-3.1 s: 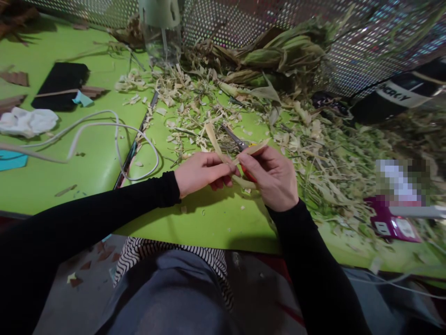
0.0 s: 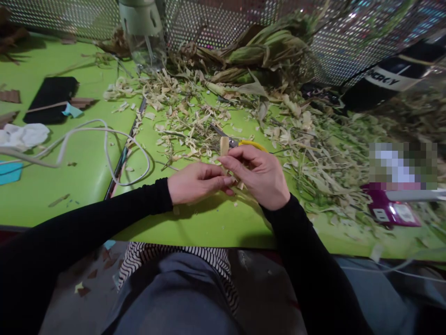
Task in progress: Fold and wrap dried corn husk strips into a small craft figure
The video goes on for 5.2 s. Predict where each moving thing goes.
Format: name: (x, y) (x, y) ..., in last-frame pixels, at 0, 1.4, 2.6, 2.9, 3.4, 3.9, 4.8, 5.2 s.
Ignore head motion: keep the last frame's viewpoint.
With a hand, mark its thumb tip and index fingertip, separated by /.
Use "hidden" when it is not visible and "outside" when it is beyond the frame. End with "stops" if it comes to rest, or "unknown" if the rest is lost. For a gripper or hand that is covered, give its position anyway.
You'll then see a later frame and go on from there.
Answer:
dried corn husk strip figure: (228, 171) (223, 163) (222, 163) (221, 164) (223, 162) (227, 166) (230, 169) (225, 169)
left hand: (235, 183)/(235, 191) (219, 162)/(224, 169) (220, 168)/(222, 162) (223, 169)/(220, 169) (213, 163)/(224, 163) (227, 171)/(228, 176) (229, 181)/(230, 187) (233, 186)/(228, 192)
right hand: (220, 160)/(222, 166) (244, 145)/(248, 144) (223, 169)/(220, 169) (230, 159)/(224, 159) (236, 148)/(230, 157) (234, 156)/(232, 144) (225, 161)/(232, 166) (221, 162)/(228, 166)

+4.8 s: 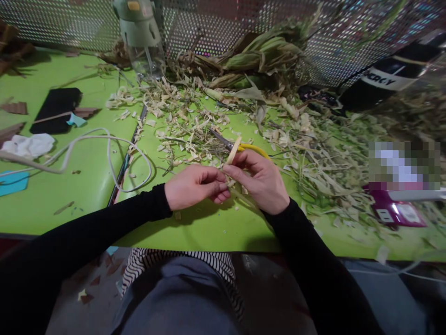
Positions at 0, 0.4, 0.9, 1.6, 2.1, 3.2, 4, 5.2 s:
dried corn husk strip figure: (229, 174) (225, 174) (220, 164) (218, 162) (215, 162) (216, 159) (214, 155) (212, 157)
left hand: (229, 185)/(230, 192) (233, 191)/(228, 197) (218, 160)/(218, 167) (217, 160)/(220, 162) (217, 158)/(218, 158) (216, 158)/(216, 157) (215, 153)/(210, 152) (213, 162)/(211, 157)
right hand: (224, 166)/(231, 171) (220, 167)/(227, 171) (226, 163)/(229, 166) (234, 157)/(237, 149) (217, 180)/(204, 177) (234, 166)/(227, 162) (227, 170)/(237, 173) (226, 167)/(233, 154)

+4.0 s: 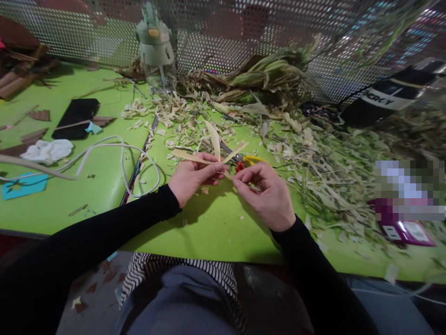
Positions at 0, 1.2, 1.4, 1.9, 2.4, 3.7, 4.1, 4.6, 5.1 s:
dried corn husk strip figure: (222, 166) (219, 168) (218, 169) (222, 183) (226, 181) (223, 182) (231, 183) stops
left hand: (222, 164)/(217, 163) (220, 172)/(218, 168) (218, 171)/(216, 169) (225, 187)/(222, 184) (231, 187)/(227, 189) (228, 194)/(221, 193) (229, 182)/(228, 194) (232, 190)/(232, 199) (231, 192)/(226, 204)
right hand: (234, 181)/(243, 184) (232, 178)/(239, 165) (232, 182)/(240, 161) (228, 188)/(224, 187) (231, 178)/(232, 174) (228, 185)/(219, 184) (235, 178)/(231, 168) (228, 187)/(225, 179) (232, 182)/(222, 176)

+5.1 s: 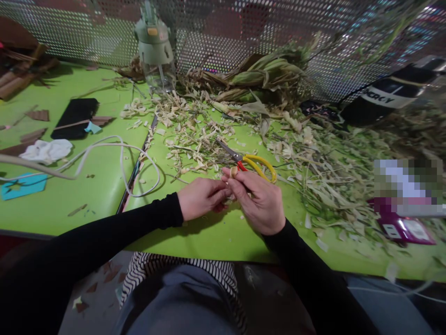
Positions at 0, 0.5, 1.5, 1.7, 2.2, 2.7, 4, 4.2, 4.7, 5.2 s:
dried corn husk strip figure: (231, 185) (230, 188) (230, 192) (228, 191) (228, 189) (233, 187) (238, 180) (240, 181) (233, 180) (228, 179)
left hand: (231, 192)/(226, 203) (230, 190)/(229, 200) (230, 199)/(232, 196) (229, 199)/(231, 198) (231, 200)/(230, 196) (235, 197)/(232, 193) (234, 190)/(233, 177) (235, 199)/(236, 184) (234, 183)/(234, 171) (237, 186)/(227, 178)
right hand: (232, 181)/(221, 175) (236, 186)/(232, 186) (239, 194)/(234, 197) (237, 195)/(231, 197) (234, 194)/(227, 197) (242, 189)/(240, 186) (234, 189)/(234, 182) (237, 185)/(239, 179) (236, 188)/(235, 174) (240, 191)/(240, 191)

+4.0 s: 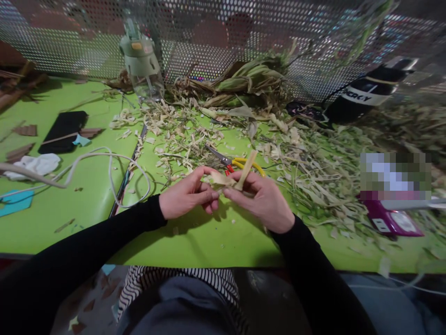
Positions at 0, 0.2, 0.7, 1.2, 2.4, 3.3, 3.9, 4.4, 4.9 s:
dried corn husk strip figure: (224, 184) (227, 185) (220, 184) (214, 184) (218, 203) (222, 194) (213, 177) stops
left hand: (221, 194)/(220, 181) (222, 203)/(224, 188) (220, 187)/(221, 174) (223, 191)/(214, 182) (233, 214)/(227, 217) (229, 207)/(224, 205) (211, 178)/(217, 181) (215, 183)/(218, 186) (211, 177)/(217, 180)
right hand: (220, 193)/(221, 186) (223, 189)/(225, 182) (222, 192)/(222, 178) (226, 195)/(227, 195) (219, 192)/(215, 192) (223, 182)/(225, 185) (237, 174)/(246, 170) (218, 190)/(221, 201) (211, 199)/(217, 206)

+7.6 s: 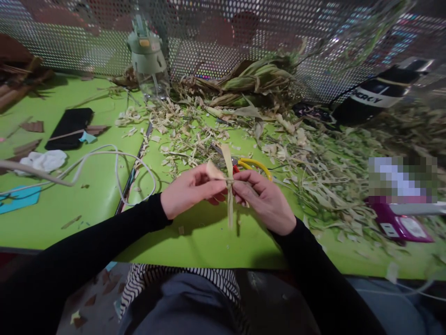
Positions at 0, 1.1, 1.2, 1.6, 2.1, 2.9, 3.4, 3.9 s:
dried corn husk strip figure: (229, 181) (221, 186) (223, 187) (226, 190) (221, 183) (226, 185) (226, 190) (227, 191)
left hand: (227, 184)/(220, 183) (224, 191)/(223, 184) (226, 193)/(224, 185) (229, 195)/(227, 195) (220, 188)/(228, 182) (226, 187)/(226, 184) (231, 195)/(227, 191) (225, 198)/(224, 193)
right hand: (233, 183)/(231, 182) (228, 185)/(229, 181) (229, 185)/(229, 181) (230, 187)/(230, 185) (229, 180)/(232, 181) (231, 181)/(237, 176) (227, 186)/(226, 184) (230, 186)/(238, 167)

